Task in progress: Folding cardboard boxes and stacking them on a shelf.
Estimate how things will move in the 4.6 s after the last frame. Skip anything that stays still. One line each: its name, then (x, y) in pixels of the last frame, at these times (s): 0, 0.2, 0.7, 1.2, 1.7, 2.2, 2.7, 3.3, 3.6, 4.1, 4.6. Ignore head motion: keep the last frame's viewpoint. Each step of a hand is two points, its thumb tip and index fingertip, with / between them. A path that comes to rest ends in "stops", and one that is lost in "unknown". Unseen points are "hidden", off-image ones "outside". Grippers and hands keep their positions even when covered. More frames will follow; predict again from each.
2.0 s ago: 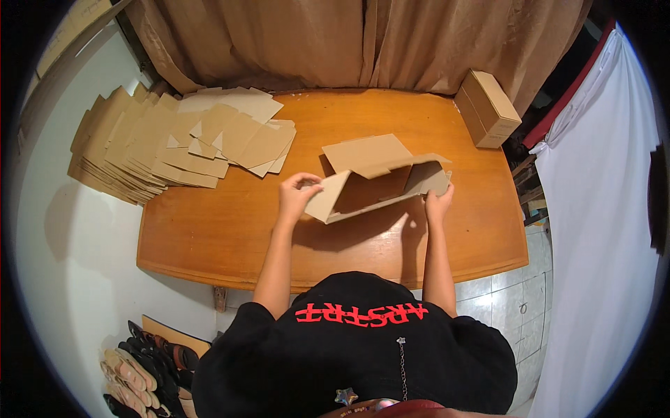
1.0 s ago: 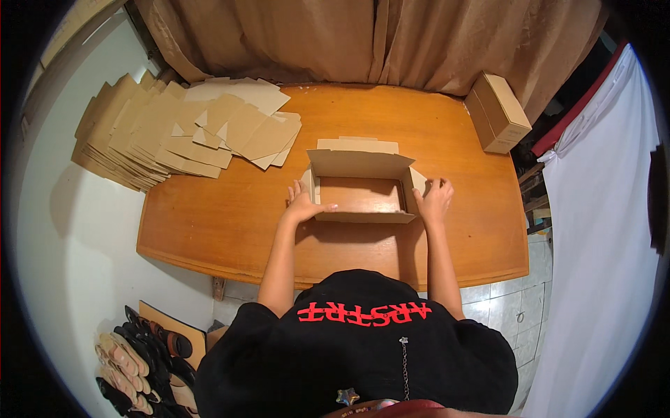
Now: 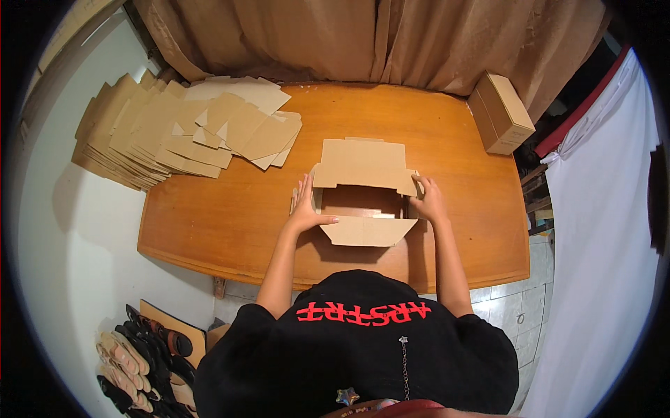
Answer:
left hand: (337, 222)/(311, 174) (342, 222)/(323, 176) (349, 227)/(341, 192) (350, 230)/(342, 193) (332, 210)/(315, 183) (318, 189)/(307, 173) (352, 217)/(342, 199) (345, 233)/(345, 207) (342, 200)/(336, 192) (339, 194)/(323, 173) (327, 202)/(317, 195)
right hand: (412, 197)/(416, 177) (408, 203)/(416, 179) (448, 190)/(437, 197) (393, 194)/(416, 172) (391, 198)/(416, 172) (390, 196)/(414, 168) (387, 194)/(414, 168) (390, 191)/(416, 169) (405, 176)/(416, 168) (391, 196)/(417, 172) (398, 187)/(421, 171)

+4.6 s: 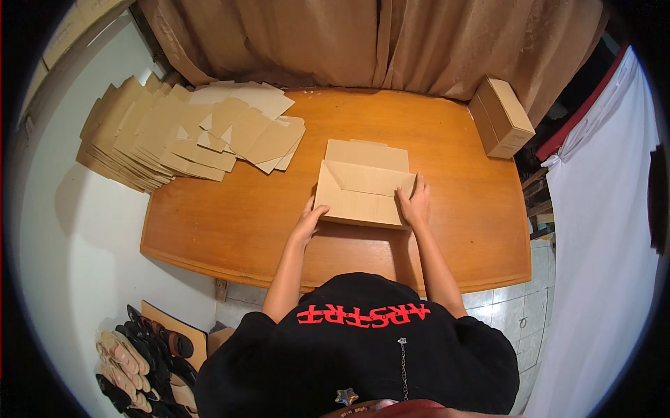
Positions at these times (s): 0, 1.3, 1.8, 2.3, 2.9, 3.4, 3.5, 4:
brown cardboard box: (365, 191) (340, 193) (340, 190) (339, 190) (381, 181) (496, 125) (517, 114) (522, 98)
left hand: (329, 205)/(319, 199) (315, 206)/(289, 192) (324, 209)/(294, 187) (314, 208)/(290, 196) (339, 172)/(330, 159) (475, 116)/(450, 81) (499, 119)/(481, 82) (495, 139)/(490, 115)
right hand: (399, 190)/(421, 174) (401, 189)/(407, 182) (369, 207)/(381, 186) (368, 216)/(378, 194) (398, 234)/(419, 198) (486, 181)/(522, 167) (506, 162)/(541, 154) (517, 122)/(543, 116)

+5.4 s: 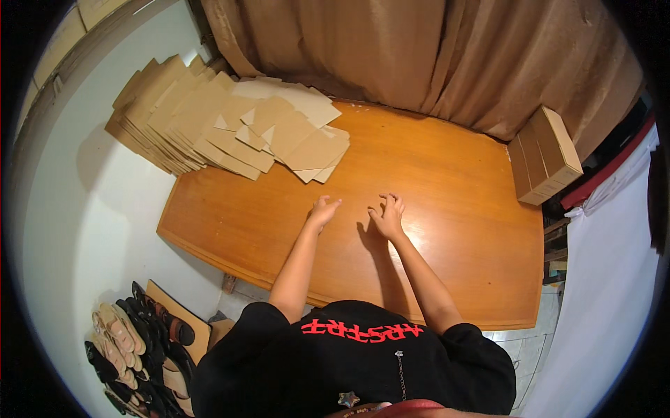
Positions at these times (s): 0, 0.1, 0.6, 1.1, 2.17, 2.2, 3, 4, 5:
brown cardboard box: (296, 136) (296, 136) (299, 136) (294, 123) (403, 202) (402, 199) (391, 220) stops
left hand: (340, 201)/(329, 197) (328, 197)/(318, 194) (306, 171)/(306, 176) (312, 162)/(310, 162) (336, 185)/(340, 189) (333, 186)/(338, 188) (311, 209)/(307, 206) (363, 248)/(346, 205) (381, 249)/(368, 211)
right hand: (371, 212)/(382, 197) (360, 213)/(370, 198) (361, 223)/(371, 211) (368, 211)/(378, 198) (458, 220)/(476, 219) (455, 220)/(475, 220) (451, 233)/(461, 219) (435, 232)/(438, 214) (416, 217)/(435, 199)

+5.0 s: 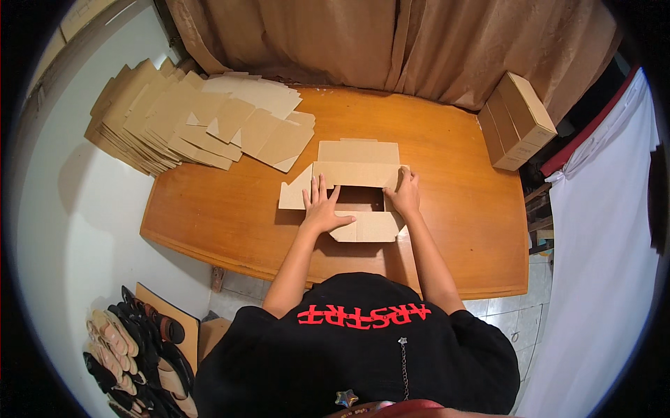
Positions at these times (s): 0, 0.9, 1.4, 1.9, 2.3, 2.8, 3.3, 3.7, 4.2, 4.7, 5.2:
brown cardboard box: (357, 194) (359, 194) (361, 194) (362, 195) (362, 194) (363, 190) (364, 189) (362, 188) (347, 152) (357, 174) (360, 175)
left hand: (354, 222)/(337, 186) (325, 193)/(304, 172) (353, 218)/(342, 193) (353, 227)/(343, 197) (343, 240)/(342, 210) (339, 191)/(323, 174) (337, 192)/(316, 174) (325, 200)/(307, 204) (352, 192)/(328, 169) (383, 234)/(383, 214) (316, 175)/(301, 163)
right hand: (387, 189)/(404, 169) (384, 192)/(410, 170) (383, 190)/(410, 170) (383, 191)/(411, 171) (391, 178)/(412, 170) (390, 185)/(411, 170) (390, 191)/(414, 171) (396, 183)/(419, 173) (396, 175)/(404, 169) (406, 178)/(413, 184) (389, 193)/(412, 176)

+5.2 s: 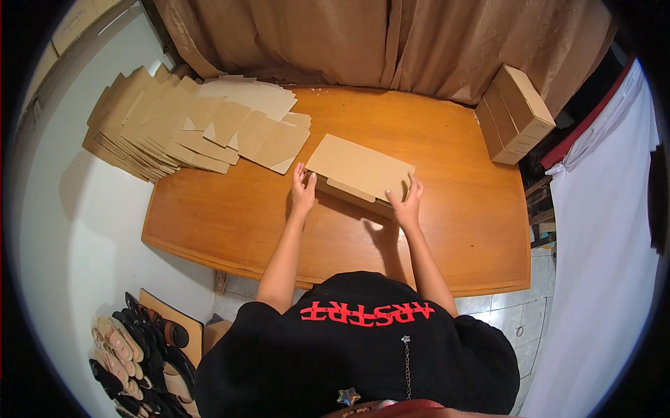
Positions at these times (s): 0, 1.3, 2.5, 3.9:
brown cardboard box: (359, 175) (360, 181) (549, 85) (540, 87)
left hand: (315, 175)/(300, 163) (335, 181)/(307, 173) (495, 157)/(493, 128) (389, 206)/(377, 195)
right hand: (389, 192)/(411, 174) (393, 221)/(413, 189) (544, 111)/(573, 107) (393, 206)/(408, 188)

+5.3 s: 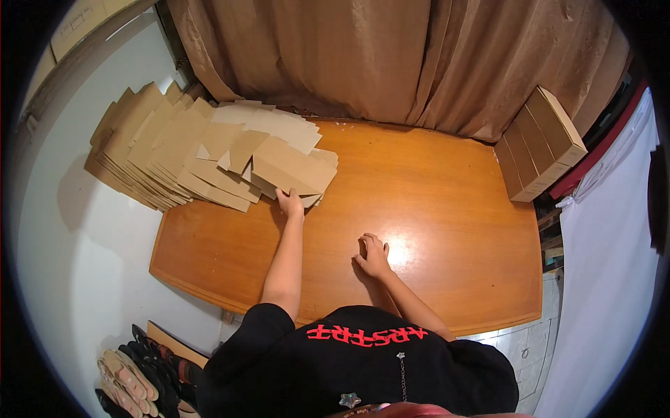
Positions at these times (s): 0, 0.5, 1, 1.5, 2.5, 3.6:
brown cardboard box: (281, 166) (312, 126) (412, 218) (397, 227) (381, 224) (376, 224)
left hand: (289, 189)/(281, 187) (317, 194)/(314, 190) (364, 239)/(360, 233) (337, 230)/(337, 215) (320, 231)/(309, 225) (318, 230)/(298, 220)
right hand: (355, 257)/(361, 239) (386, 223)/(395, 210) (435, 219)/(464, 212) (426, 229)/(451, 227) (429, 237)/(422, 233) (431, 242)/(422, 243)

